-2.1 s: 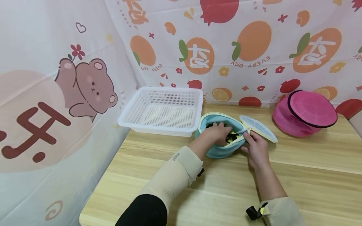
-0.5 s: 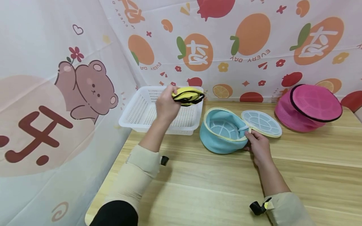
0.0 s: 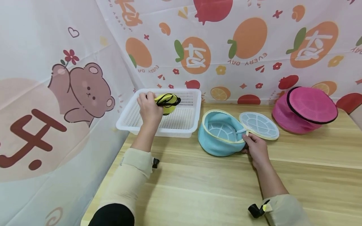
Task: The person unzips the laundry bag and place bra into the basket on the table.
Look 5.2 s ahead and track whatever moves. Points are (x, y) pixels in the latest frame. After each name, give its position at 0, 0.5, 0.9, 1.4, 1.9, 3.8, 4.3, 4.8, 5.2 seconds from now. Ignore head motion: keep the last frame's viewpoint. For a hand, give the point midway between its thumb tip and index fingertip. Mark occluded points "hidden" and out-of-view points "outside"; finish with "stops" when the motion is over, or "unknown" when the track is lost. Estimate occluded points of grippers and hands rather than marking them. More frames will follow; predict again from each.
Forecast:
light blue mesh laundry bag: (225, 132) (224, 132) (224, 132) (222, 123) (220, 114) (219, 111) stops
yellow bra with black trim: (167, 102) (182, 119) (182, 120) (182, 122) (176, 120) stops
pink mesh laundry bag: (304, 110) (304, 110) (304, 110) (304, 110) (304, 110) hidden hidden (246, 144) (245, 141)
left hand: (147, 102) (175, 120) (177, 122) (179, 118) (193, 124) (211, 142) (215, 146) (222, 141) (226, 142)
right hand: (234, 134) (234, 134) (233, 134) (229, 126) (242, 120) unknown

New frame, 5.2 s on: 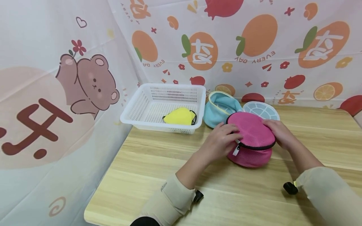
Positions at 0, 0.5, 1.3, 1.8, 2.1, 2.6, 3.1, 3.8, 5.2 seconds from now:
pink mesh laundry bag: (251, 139) (250, 139) (247, 136) (246, 135) stops
right hand: (252, 121) (259, 114) (232, 141) (231, 139) (233, 137) (235, 138) (238, 137) (236, 133) (234, 133)

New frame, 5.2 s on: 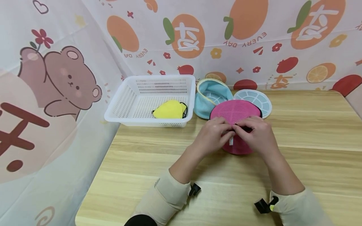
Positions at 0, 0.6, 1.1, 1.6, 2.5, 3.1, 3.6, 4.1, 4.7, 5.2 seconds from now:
pink mesh laundry bag: (236, 126) (236, 126) (235, 126) (233, 128) (233, 128) (231, 128) (230, 127) stops
left hand: (226, 132) (224, 133) (222, 133) (224, 132) (218, 129) (217, 127) (222, 130) (221, 130) (218, 129) (220, 129)
right hand: (225, 126) (231, 124) (232, 124) (224, 127) (233, 121) (227, 124) (223, 125) (227, 123) (233, 119) (224, 124)

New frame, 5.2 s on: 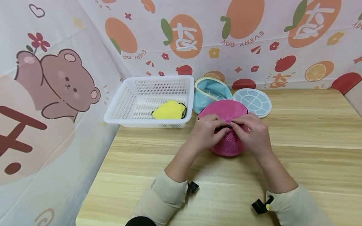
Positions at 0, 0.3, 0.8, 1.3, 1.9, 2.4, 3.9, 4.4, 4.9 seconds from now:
left hand: (219, 128) (220, 127) (220, 127) (217, 127) (211, 122) (215, 122) (210, 119) (219, 124) (216, 122)
right hand: (222, 123) (219, 124) (222, 123) (232, 117) (234, 115) (229, 117) (234, 115) (225, 120) (229, 118)

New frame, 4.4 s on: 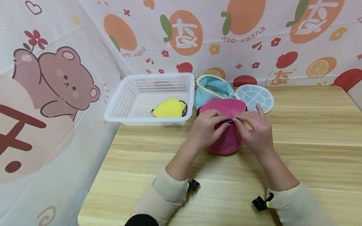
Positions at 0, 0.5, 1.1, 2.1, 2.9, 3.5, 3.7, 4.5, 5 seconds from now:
left hand: (220, 121) (217, 120) (213, 117) (219, 123) (218, 119) (219, 122) (217, 120) (209, 116) (220, 123)
right hand: (226, 118) (230, 115) (233, 113) (232, 114) (225, 119) (227, 117) (231, 115) (231, 115) (223, 121)

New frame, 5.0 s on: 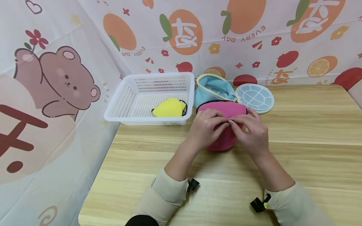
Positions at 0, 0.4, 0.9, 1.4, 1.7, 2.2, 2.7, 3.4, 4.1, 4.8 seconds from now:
left hand: (219, 123) (217, 122) (212, 118) (212, 118) (222, 123) (217, 120) (213, 118) (219, 122) (215, 123) (214, 121)
right hand: (222, 120) (227, 118) (231, 115) (231, 115) (225, 120) (231, 115) (232, 115) (227, 118) (240, 110) (238, 109)

